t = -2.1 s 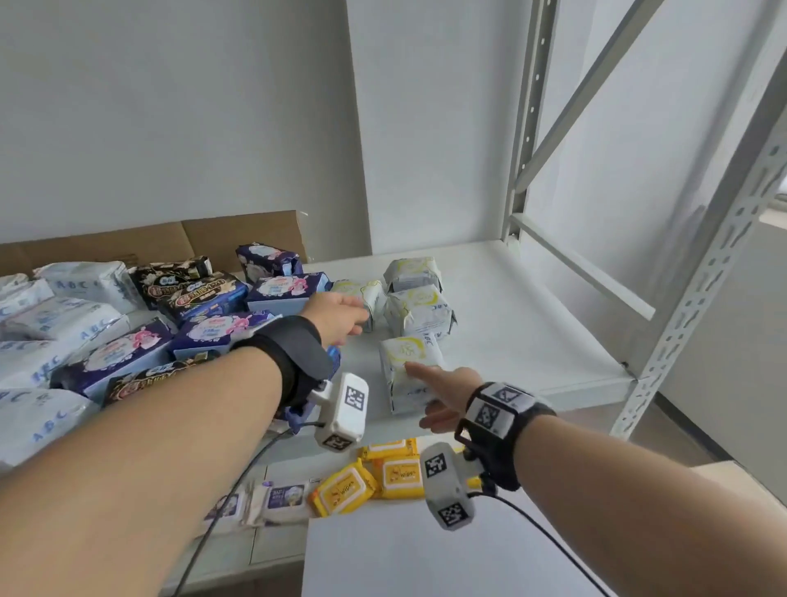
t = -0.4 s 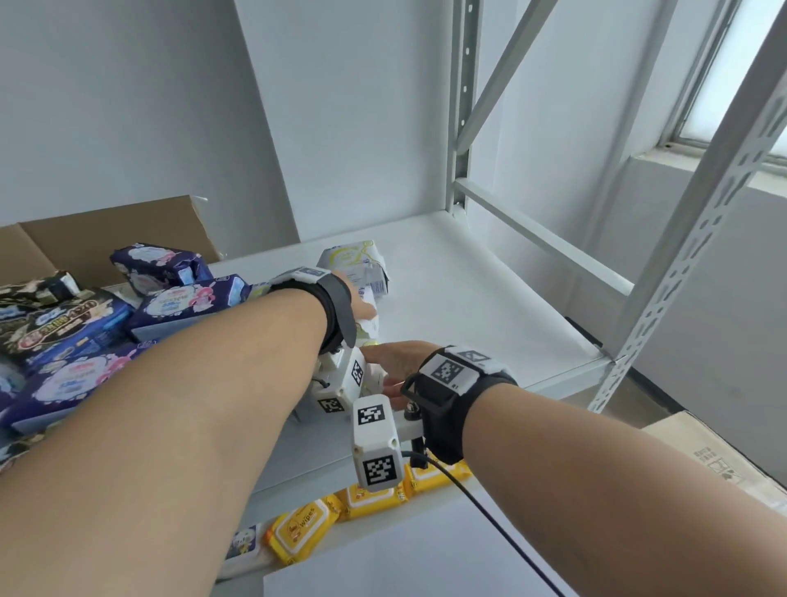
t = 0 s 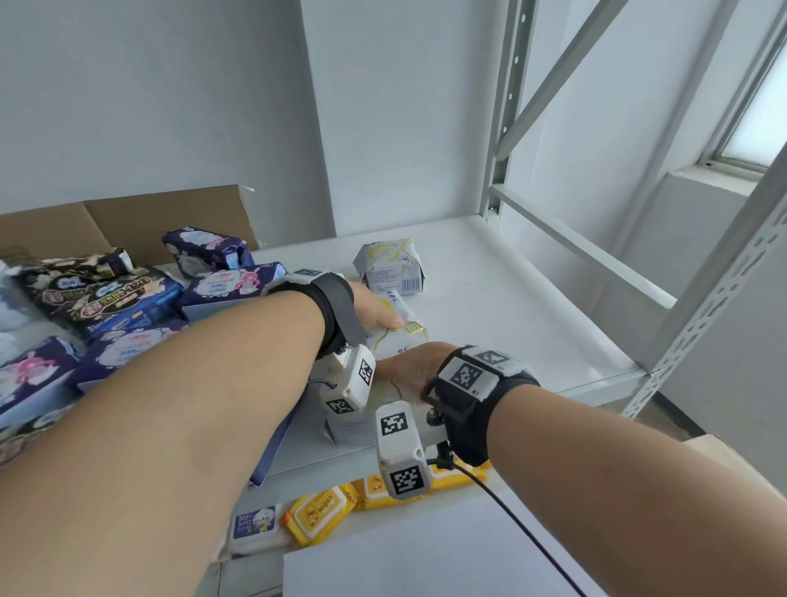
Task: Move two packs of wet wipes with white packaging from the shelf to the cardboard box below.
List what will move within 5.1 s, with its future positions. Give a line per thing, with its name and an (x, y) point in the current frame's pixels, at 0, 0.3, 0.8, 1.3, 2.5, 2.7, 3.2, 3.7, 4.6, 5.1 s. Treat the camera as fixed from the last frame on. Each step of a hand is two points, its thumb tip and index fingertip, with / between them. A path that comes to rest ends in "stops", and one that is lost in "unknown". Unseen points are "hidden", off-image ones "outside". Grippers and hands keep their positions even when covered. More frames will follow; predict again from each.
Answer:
white ABC wipes pack: (386, 397) (365, 421) (406, 410) (454, 346) outside outside outside (753, 504) hidden hidden
white ABC wipes pack: (399, 321) (393, 330) (389, 334) (349, 324) outside (786, 432) (714, 444) (715, 451) hidden hidden

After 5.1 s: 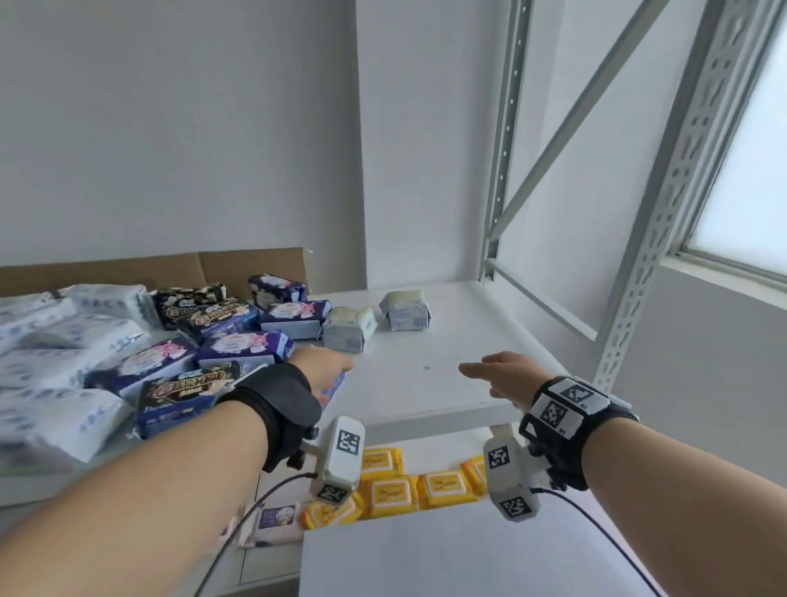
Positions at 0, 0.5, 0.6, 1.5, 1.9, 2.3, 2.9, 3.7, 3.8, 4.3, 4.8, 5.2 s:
white ABC wipes pack: (348, 329) (348, 329) (348, 329) (352, 328) (357, 326) (377, 320) (392, 339) (538, 482) (586, 498) (751, 526) (757, 551) (754, 563)
white ABC wipes pack: (405, 310) (405, 310) (405, 310) (396, 309) (403, 314) (428, 299) (482, 329) (673, 499) (723, 511) outside outside outside
left hand: (349, 370)/(344, 366) (326, 321)/(326, 321) (326, 316)/(318, 316) (360, 321)/(345, 326) (371, 326)/(358, 333) (385, 321)/(377, 328) (399, 314)/(378, 346) (571, 486)/(518, 460) (612, 507)/(563, 480) outside/(696, 496) (784, 585)/(728, 549) (769, 593)/(716, 551)
right hand: (459, 366)/(479, 373) (415, 326)/(433, 338) (412, 319)/(429, 333) (391, 303)/(407, 310) (394, 309)/(399, 318) (421, 287)/(424, 300) (496, 320)/(480, 325) (714, 523)/(668, 475) (776, 536)/(710, 480) outside outside outside

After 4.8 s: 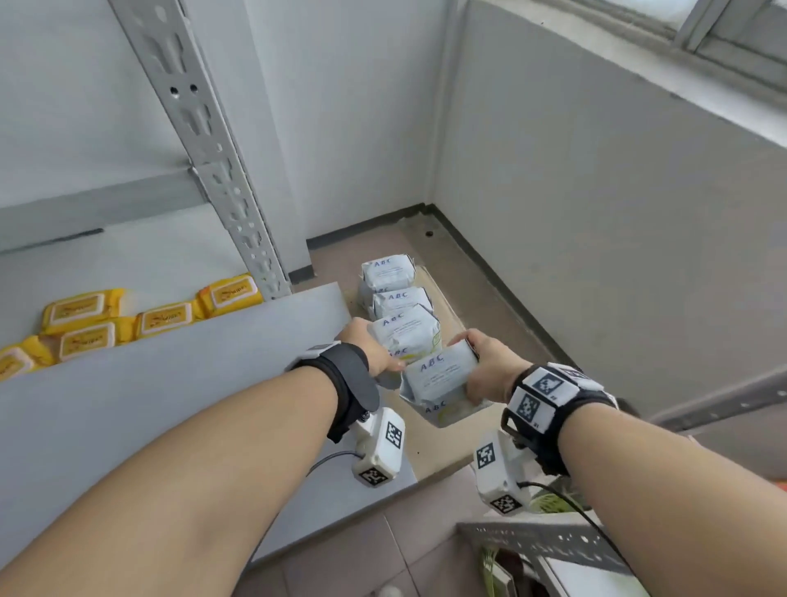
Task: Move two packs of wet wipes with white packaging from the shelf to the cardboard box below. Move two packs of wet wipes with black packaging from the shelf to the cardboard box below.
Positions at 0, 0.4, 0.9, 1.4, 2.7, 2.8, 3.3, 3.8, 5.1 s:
white ABC wipes pack: (440, 379) (436, 393) (436, 399) hidden hidden hidden hidden hidden hidden
white ABC wipes pack: (406, 334) (422, 339) (410, 353) hidden hidden hidden hidden hidden hidden
white ABC wipes pack: (440, 379) (436, 393) (436, 399) hidden hidden hidden hidden hidden hidden
left hand: (410, 363)/(382, 337) (420, 366)/(394, 337) (385, 372)/(367, 341) outside outside outside outside outside outside
right hand: (471, 387)/(449, 352) (465, 404)/(447, 371) (458, 404)/(464, 337) outside outside outside outside outside outside

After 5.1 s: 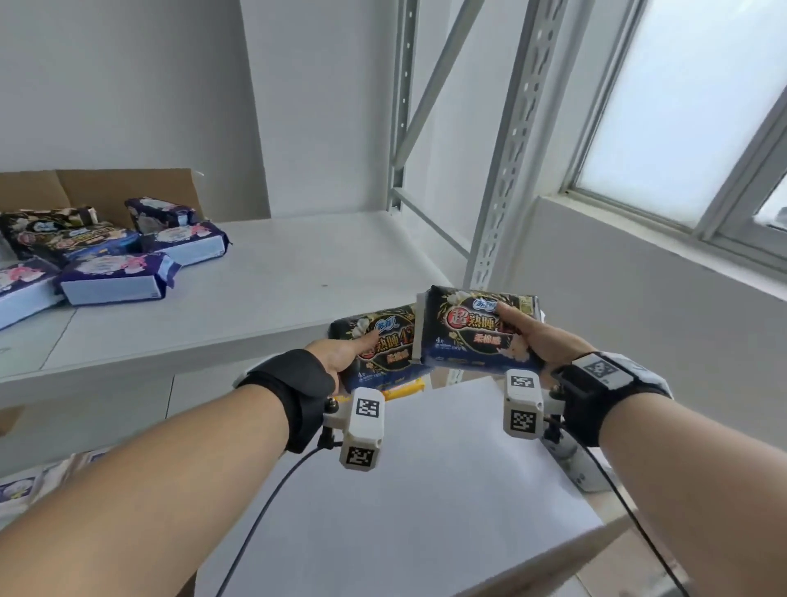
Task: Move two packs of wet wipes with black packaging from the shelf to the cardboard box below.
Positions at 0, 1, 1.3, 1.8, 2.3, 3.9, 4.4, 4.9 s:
black wipes pack: (381, 347) (415, 394) (411, 403) stops
black wipes pack: (480, 330) (483, 375) (474, 378) (480, 383) hidden hidden hidden hidden
black wipes pack: (86, 241) (86, 241) (86, 241) (86, 241) (86, 241) (86, 241) (81, 246) (66, 246)
left hand: (381, 334)/(377, 352) (410, 401)/(376, 392) (403, 412)/(370, 399) (401, 413)/(379, 396) (367, 368)/(358, 360) unknown
right hand: (488, 310)/(488, 328) (500, 382)/(497, 365) (495, 386)/(486, 368) (501, 379)/(486, 366) (430, 361)/(422, 350) (82, 218)/(124, 218) (84, 238)/(120, 229) (76, 239)/(106, 243)

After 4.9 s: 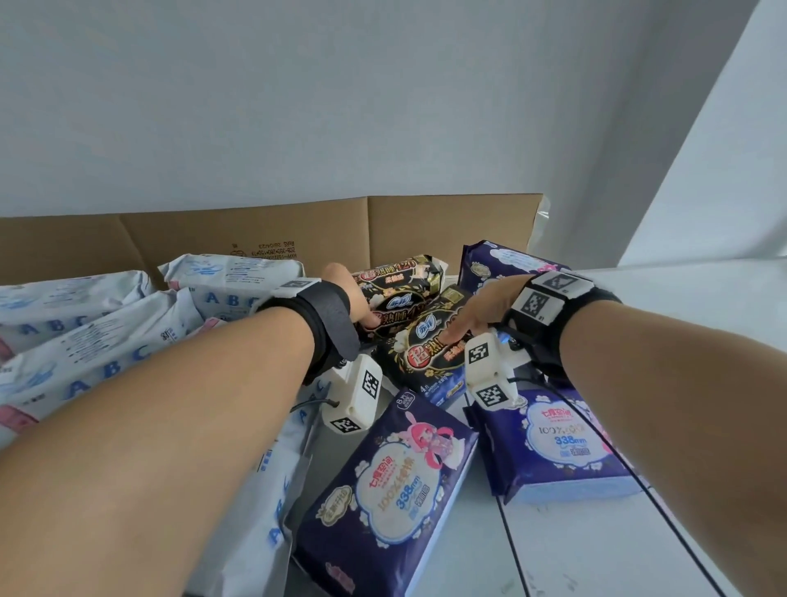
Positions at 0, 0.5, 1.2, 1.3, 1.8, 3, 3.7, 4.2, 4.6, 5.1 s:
black wipes pack: (400, 293) (407, 242) hidden hidden hidden outside outside outside outside outside
black wipes pack: (428, 345) (489, 306) hidden hidden hidden outside outside outside outside outside
left hand: (381, 321)/(350, 304) (398, 235)/(363, 247) outside unknown
right hand: (447, 337)/(461, 331) (501, 307)/(508, 293) unknown

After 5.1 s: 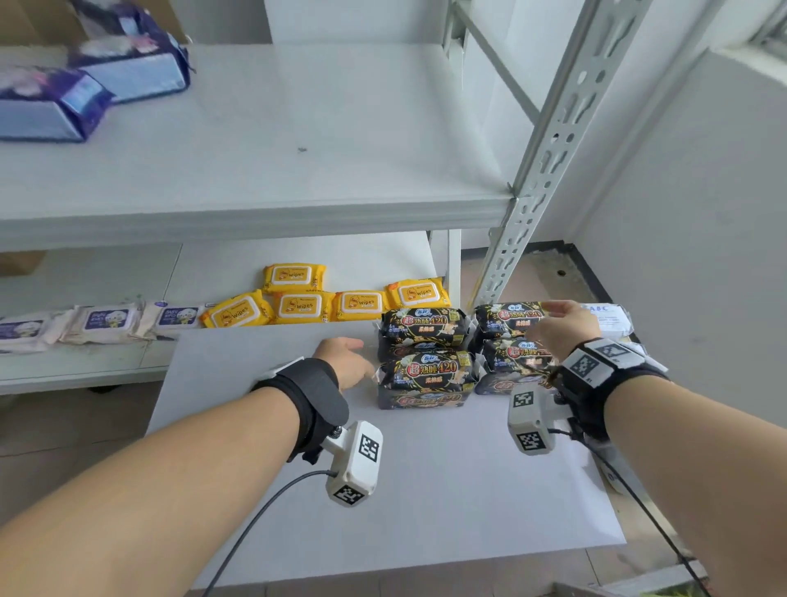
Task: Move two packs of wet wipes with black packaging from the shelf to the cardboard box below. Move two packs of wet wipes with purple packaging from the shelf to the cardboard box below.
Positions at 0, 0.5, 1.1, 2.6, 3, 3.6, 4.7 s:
black wipes pack: (424, 329) hidden hidden (401, 340) (452, 403) (557, 408) (499, 380)
black wipes pack: (425, 379) hidden hidden (418, 396) (495, 461) (566, 462) (513, 425)
left hand: (371, 368)/(360, 343) (167, 255)/(174, 247) (171, 264)/(181, 251) (381, 357)/(366, 320) (435, 419)/(419, 381) (527, 425)/(506, 390) (219, 122)/(210, 132)
right hand: (532, 335)/(537, 306) (292, 262)/(311, 226) (297, 282)/(319, 250) (449, 406)/(429, 367) (535, 458)/(511, 415) (590, 465)/(578, 429) (310, 150)/(338, 140)

